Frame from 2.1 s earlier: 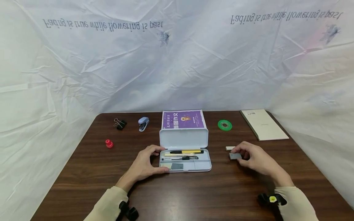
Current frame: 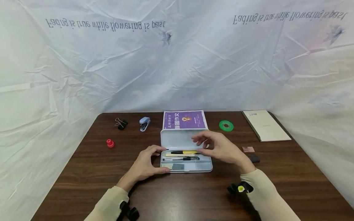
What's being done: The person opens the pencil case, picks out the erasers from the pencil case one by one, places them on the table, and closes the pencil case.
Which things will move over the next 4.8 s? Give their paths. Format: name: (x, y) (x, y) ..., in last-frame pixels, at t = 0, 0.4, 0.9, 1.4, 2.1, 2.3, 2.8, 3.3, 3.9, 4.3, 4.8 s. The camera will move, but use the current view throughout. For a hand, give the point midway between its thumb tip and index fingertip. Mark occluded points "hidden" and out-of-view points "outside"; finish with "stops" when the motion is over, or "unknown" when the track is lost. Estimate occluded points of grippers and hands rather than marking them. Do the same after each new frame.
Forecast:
blue-gray eraser: (178, 166) (178, 166) (178, 166) (178, 166) (177, 164) (177, 164) (177, 164) (179, 160) (198, 156) (224, 152) (240, 160)
right hand: (196, 147) (183, 151) (180, 161) (180, 165) (178, 163) (179, 164) (178, 167) (178, 161) (195, 158) (223, 155) (240, 162)

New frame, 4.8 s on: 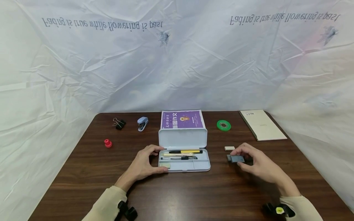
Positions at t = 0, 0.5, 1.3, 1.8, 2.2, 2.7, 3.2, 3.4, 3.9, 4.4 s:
blue-gray eraser: (237, 159) (236, 167) stops
right hand: (237, 161) (236, 169) (234, 170) (227, 156) (203, 150) (176, 153) (167, 164) stops

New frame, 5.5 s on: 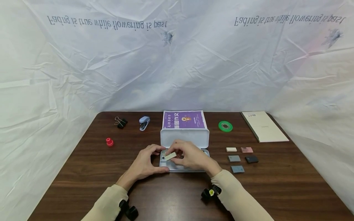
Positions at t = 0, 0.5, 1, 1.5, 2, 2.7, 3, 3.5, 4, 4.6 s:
pale yellow-green eraser: (170, 157) (194, 147) (228, 143) (254, 156) (258, 169) stops
right hand: (169, 159) (192, 150) (227, 146) (253, 158) (258, 170) (257, 172) (257, 166) (240, 152) (214, 149) (209, 151)

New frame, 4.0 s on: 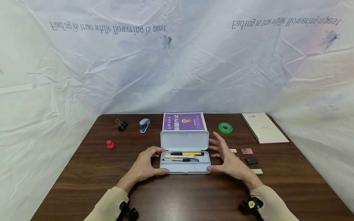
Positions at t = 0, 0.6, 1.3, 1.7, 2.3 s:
left hand: (168, 162) (165, 155) (167, 163) stops
right hand: (213, 150) (209, 153) (205, 162) stops

